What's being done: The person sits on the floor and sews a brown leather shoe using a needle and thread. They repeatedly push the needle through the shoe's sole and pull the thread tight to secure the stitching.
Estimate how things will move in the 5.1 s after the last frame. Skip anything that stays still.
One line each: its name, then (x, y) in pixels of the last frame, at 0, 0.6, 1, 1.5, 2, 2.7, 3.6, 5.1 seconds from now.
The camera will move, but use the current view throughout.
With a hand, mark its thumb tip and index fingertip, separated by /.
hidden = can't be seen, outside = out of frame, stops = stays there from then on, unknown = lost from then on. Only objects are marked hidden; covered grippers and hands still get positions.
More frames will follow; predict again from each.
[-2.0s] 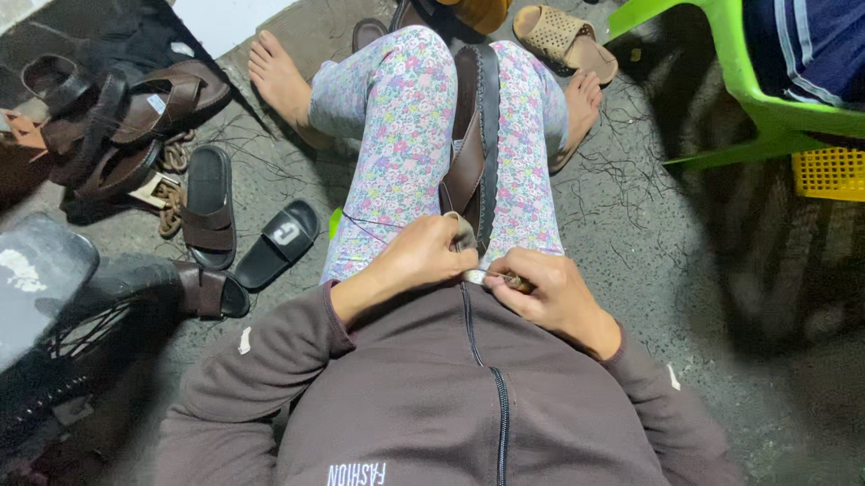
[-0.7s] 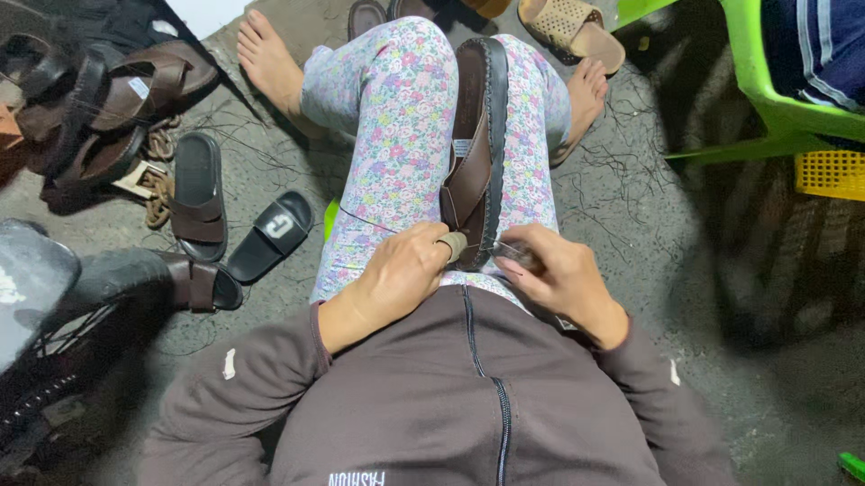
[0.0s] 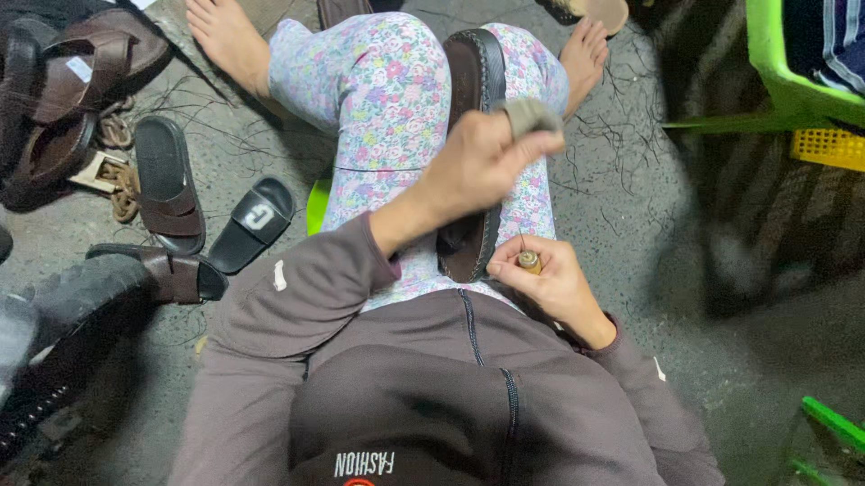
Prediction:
wooden-handled sewing awl: (528, 261) (526, 275) (524, 286) (521, 282) (517, 272) (505, 286) (520, 288) (526, 347)
black sewing thread: (385, 170) (387, 242) (418, 264) (347, 218) (348, 215) (339, 249) (345, 247) (373, 255)
left hand: (543, 116)/(546, 112) (440, 243)/(450, 265) (389, 230)/(391, 204) (469, 288)/(473, 230) (471, 279)/(476, 221) (437, 293)/(440, 280) (466, 273)/(452, 268) (493, 302)/(463, 299)
right hand: (491, 271)/(493, 264) (567, 264)/(555, 221) (521, 280)/(493, 258) (519, 278)/(490, 260) (520, 268)/(488, 257) (504, 286)/(479, 278) (522, 300)/(486, 272) (491, 353)/(484, 343)

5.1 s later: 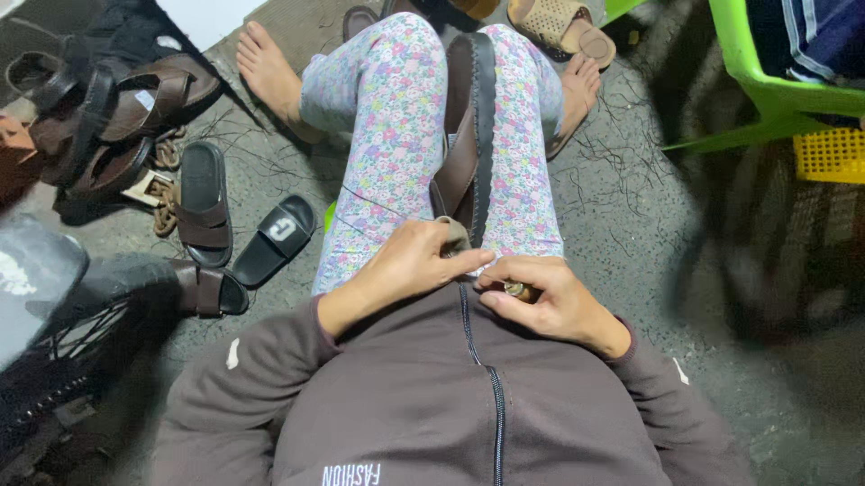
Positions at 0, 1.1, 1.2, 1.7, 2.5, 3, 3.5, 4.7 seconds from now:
wooden-handled sewing awl: (516, 289) (560, 240) (563, 236) (518, 231) (538, 238) (516, 246) (517, 242) (502, 242)
black sewing thread: (376, 207) (446, 219) (365, 218) (416, 158) (427, 162) (339, 185) (363, 149) (367, 161)
left hand: (485, 255)/(460, 260) (451, 242)/(448, 241) (455, 247)/(441, 243) (404, 126)/(416, 127) (439, 58)/(449, 58) (182, 109)/(141, 127) (461, 188)/(461, 173) (464, 172)/(457, 175)
right hand: (483, 296)/(476, 287) (654, 199)/(649, 190) (532, 238)/(531, 210) (488, 240)/(487, 236) (503, 252)/(507, 255) (513, 250)/(487, 223) (512, 243)/(489, 223) (494, 237)/(480, 226)

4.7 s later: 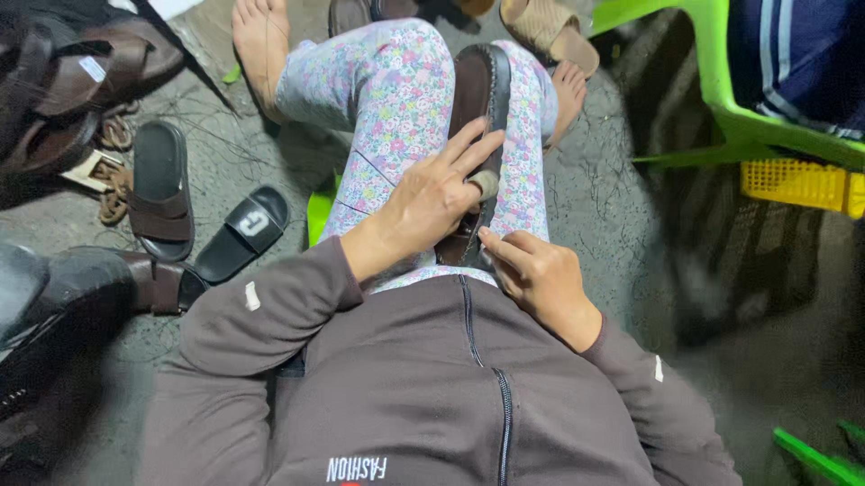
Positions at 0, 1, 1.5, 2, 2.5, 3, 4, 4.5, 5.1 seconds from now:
wooden-handled sewing awl: (506, 259) (499, 258) (526, 267) (567, 278) (528, 293) (503, 262) (749, 268) (527, 259) (527, 240)
black sewing thread: (374, 170) (359, 215) (364, 215) (387, 216) (380, 213) (377, 210) (459, 233) (368, 217) (488, 167)
left hand: (474, 188)/(468, 192) (446, 243)/(432, 250) (477, 246)/(463, 247) (456, 271)/(451, 273) (488, 254)/(467, 266) (460, 254)/(456, 263) (453, 240)/(452, 240) (445, 251)/(439, 259) (512, 94)/(504, 96)
right hand: (497, 253)/(484, 242) (496, 255)/(478, 251) (533, 276)/(496, 246) (536, 291)/(536, 258) (493, 297)/(487, 293) (492, 263)/(486, 265) (782, 243)/(769, 238) (497, 257)/(501, 222) (493, 245)/(495, 252)

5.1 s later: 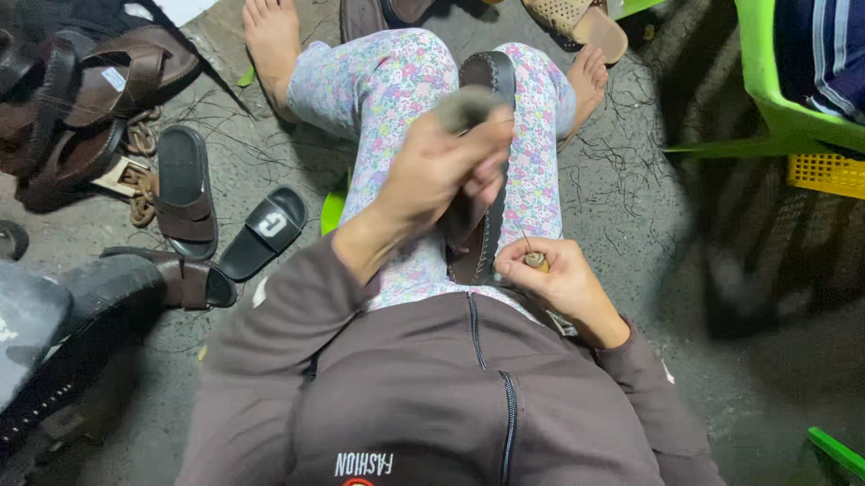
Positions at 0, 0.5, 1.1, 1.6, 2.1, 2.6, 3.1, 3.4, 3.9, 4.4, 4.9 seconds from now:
wooden-handled sewing awl: (535, 259) (531, 256) (530, 279) (529, 273) (525, 272) (514, 272) (512, 281) (509, 282) (514, 276) (587, 286) (550, 281)
black sewing thread: (487, 203) (386, 137) (377, 226) (356, 223) (356, 217) (362, 223) (358, 244) (349, 270) (365, 243) (369, 246) hidden
left hand: (511, 128)/(503, 128) (542, 60)/(535, 68) (179, 148)/(136, 147) (482, 214)/(480, 216) (502, 208)/(482, 200) (469, 257)/(457, 261) (436, 292)/(420, 289) (463, 316)/(470, 318) (465, 258)/(451, 262) (480, 249)/(472, 243) (456, 291)/(457, 290)
right hand: (500, 264)/(502, 272) (498, 264)/(501, 269) (525, 283)/(504, 253) (530, 275)/(501, 256) (524, 271)/(502, 255) (513, 269)/(494, 261) (514, 279)/(494, 274) (512, 273)/(490, 267) (512, 267)/(488, 262) (597, 301)/(562, 273) (518, 279)/(515, 268)

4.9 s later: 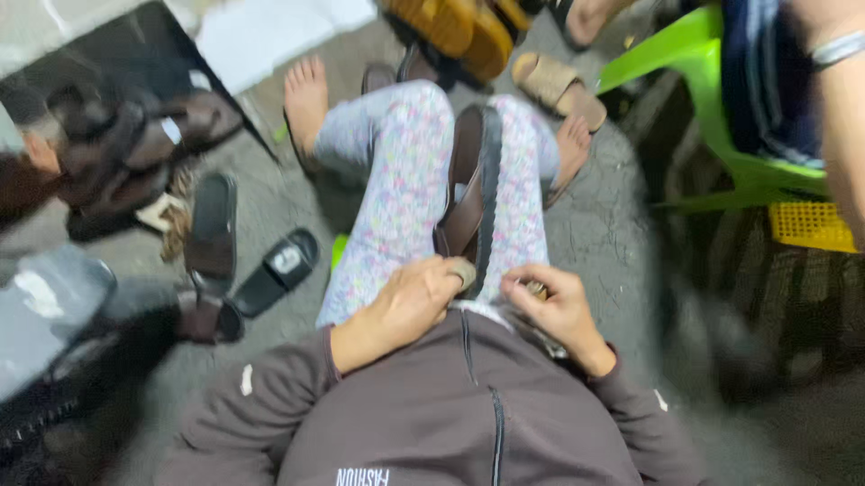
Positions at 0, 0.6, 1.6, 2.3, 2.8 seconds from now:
brown leather sandal with black sole: (469, 197) (477, 202) (521, 218) (536, 208) (536, 208)
wooden-handled sewing awl: (534, 288) (508, 321) hidden (501, 269) (514, 267)
black sewing thread: hidden hidden (541, 276) (461, 263) (510, 224)
left hand: (449, 295)/(450, 294) (477, 288)/(461, 291) (459, 286)/(473, 263) (453, 281)/(455, 278) (558, 149)/(556, 148)
right hand: (505, 286)/(502, 276) (482, 320)/(478, 310) unknown

